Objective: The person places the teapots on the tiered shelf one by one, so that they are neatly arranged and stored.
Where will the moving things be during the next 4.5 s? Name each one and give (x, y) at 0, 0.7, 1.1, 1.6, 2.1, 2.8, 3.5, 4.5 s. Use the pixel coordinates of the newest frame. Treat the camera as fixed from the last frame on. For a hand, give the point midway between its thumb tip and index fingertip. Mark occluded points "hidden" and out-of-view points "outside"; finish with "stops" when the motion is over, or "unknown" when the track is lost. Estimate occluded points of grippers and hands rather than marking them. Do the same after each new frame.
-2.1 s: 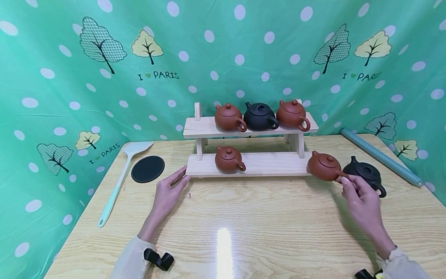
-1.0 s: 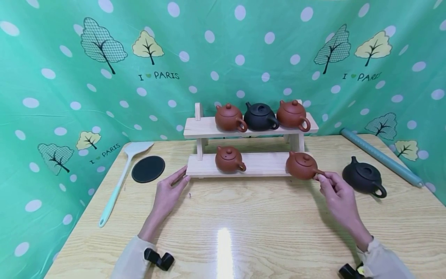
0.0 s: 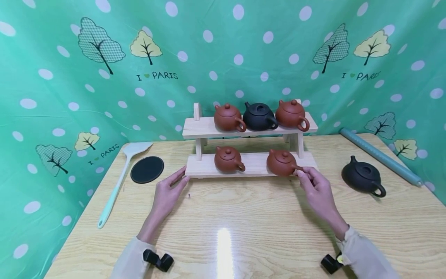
reddish-brown clay teapot: (282, 163) (272, 161) (267, 161) (263, 160) stops
right hand: (296, 173) (285, 170) (280, 170) (276, 169) (273, 169) (271, 169) (282, 169) (330, 175)

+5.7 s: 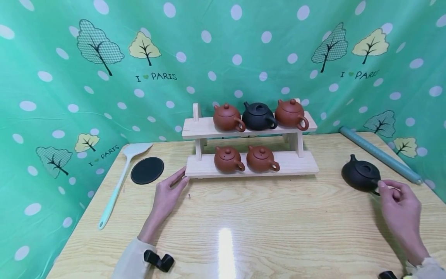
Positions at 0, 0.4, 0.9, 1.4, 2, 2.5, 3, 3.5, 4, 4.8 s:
black clay teapot: (361, 175) (361, 175) (361, 175) (361, 175) (361, 175) (361, 175) (360, 175) (359, 175) (357, 176) (352, 172)
right hand: (383, 184) (386, 185) (385, 187) (381, 191) (382, 188) (380, 189) (378, 189) (380, 189) (378, 191) (373, 185)

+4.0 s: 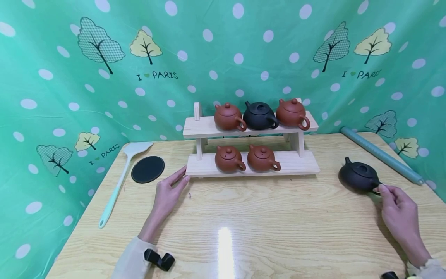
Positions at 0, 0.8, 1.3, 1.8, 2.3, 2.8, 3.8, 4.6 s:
black clay teapot: (359, 177) (353, 172) (345, 170) (336, 167) (325, 166) (315, 164) (301, 161) (298, 161)
right hand: (379, 191) (374, 185) (368, 184) (357, 182) (347, 179) (337, 176) (320, 172) (316, 171)

